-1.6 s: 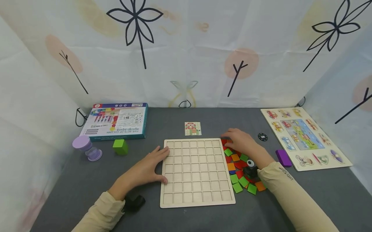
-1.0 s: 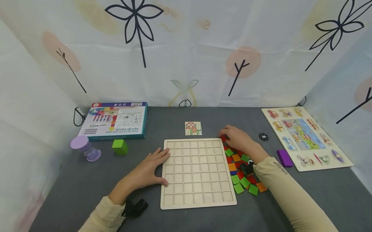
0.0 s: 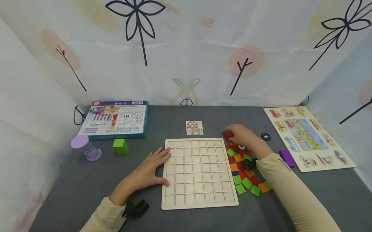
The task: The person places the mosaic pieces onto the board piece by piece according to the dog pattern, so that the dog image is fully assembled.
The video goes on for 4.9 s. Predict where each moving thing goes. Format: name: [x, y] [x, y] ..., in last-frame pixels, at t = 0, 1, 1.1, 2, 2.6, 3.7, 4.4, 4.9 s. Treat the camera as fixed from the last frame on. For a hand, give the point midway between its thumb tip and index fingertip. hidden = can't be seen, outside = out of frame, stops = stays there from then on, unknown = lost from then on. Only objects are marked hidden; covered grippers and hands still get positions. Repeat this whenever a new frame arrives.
red quarter-circle tile: [227, 137] [184, 140] [181, 142] stops
orange square tile: [234, 142] [234, 142] [234, 142] [234, 142] [234, 142] [193, 140] [187, 143] [187, 143]
right hand: [222, 136] [180, 144] [177, 144] [186, 141] [230, 142] [189, 143] [182, 145] [224, 143]

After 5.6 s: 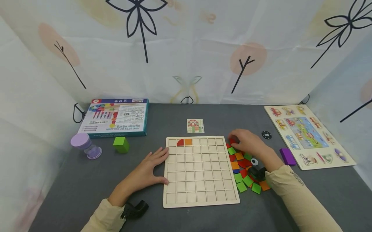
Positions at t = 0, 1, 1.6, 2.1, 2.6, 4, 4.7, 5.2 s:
red quarter-circle tile: [232, 141] [196, 141] stops
red quarter-circle tile: [243, 151] [243, 151] [243, 149] [242, 147] [242, 148] [176, 148] [172, 150] [172, 150]
right hand: [226, 143] [190, 143] [217, 136] [236, 148] [238, 148] [172, 150] [170, 151] [222, 147]

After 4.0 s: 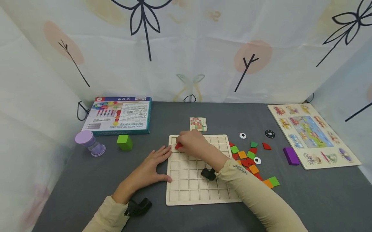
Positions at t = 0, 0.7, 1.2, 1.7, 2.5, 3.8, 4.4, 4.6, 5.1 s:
green square tile: [234, 150] [234, 150] [235, 149] [235, 148] [195, 147] [175, 156] stops
right hand: [175, 148] [172, 149] [225, 146] [232, 149] [194, 149] [202, 150] [232, 157] [231, 158] [226, 155]

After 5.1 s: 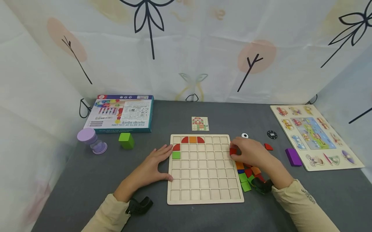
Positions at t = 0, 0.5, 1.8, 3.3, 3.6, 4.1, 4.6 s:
red quarter-circle tile: [233, 151] [184, 157] [176, 163] stops
round white eye tile: [245, 135] [245, 135] [245, 135] [191, 142] [186, 146] stops
right hand: [227, 155] [181, 159] [217, 146] [187, 145] [181, 148] [180, 148] [235, 142]

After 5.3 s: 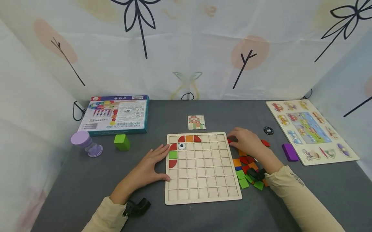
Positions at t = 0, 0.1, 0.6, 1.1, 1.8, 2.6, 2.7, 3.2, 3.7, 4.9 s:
red triangle tile: [230, 141] [230, 140] [232, 138] [201, 141] [190, 146] stops
round white eye tile: [257, 158] [257, 158] [257, 158] [257, 158] [257, 158] [257, 157] [257, 157] [247, 147] [203, 143] [198, 146]
right hand: [226, 142] [225, 141] [226, 142] [197, 144] [186, 148] [253, 157] [253, 159] [242, 150] [199, 145] [233, 148]

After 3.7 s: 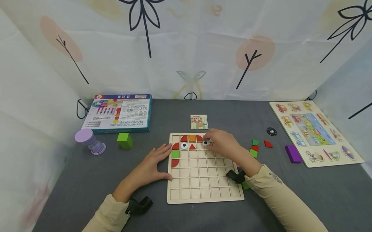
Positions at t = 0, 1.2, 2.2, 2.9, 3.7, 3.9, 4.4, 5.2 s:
red quarter-circle tile: [246, 161] [246, 161] [245, 158] [246, 155] [187, 153] stops
right hand: [202, 145] [235, 149] [240, 161] [242, 158] [184, 153] [181, 154] [189, 153] [254, 161]

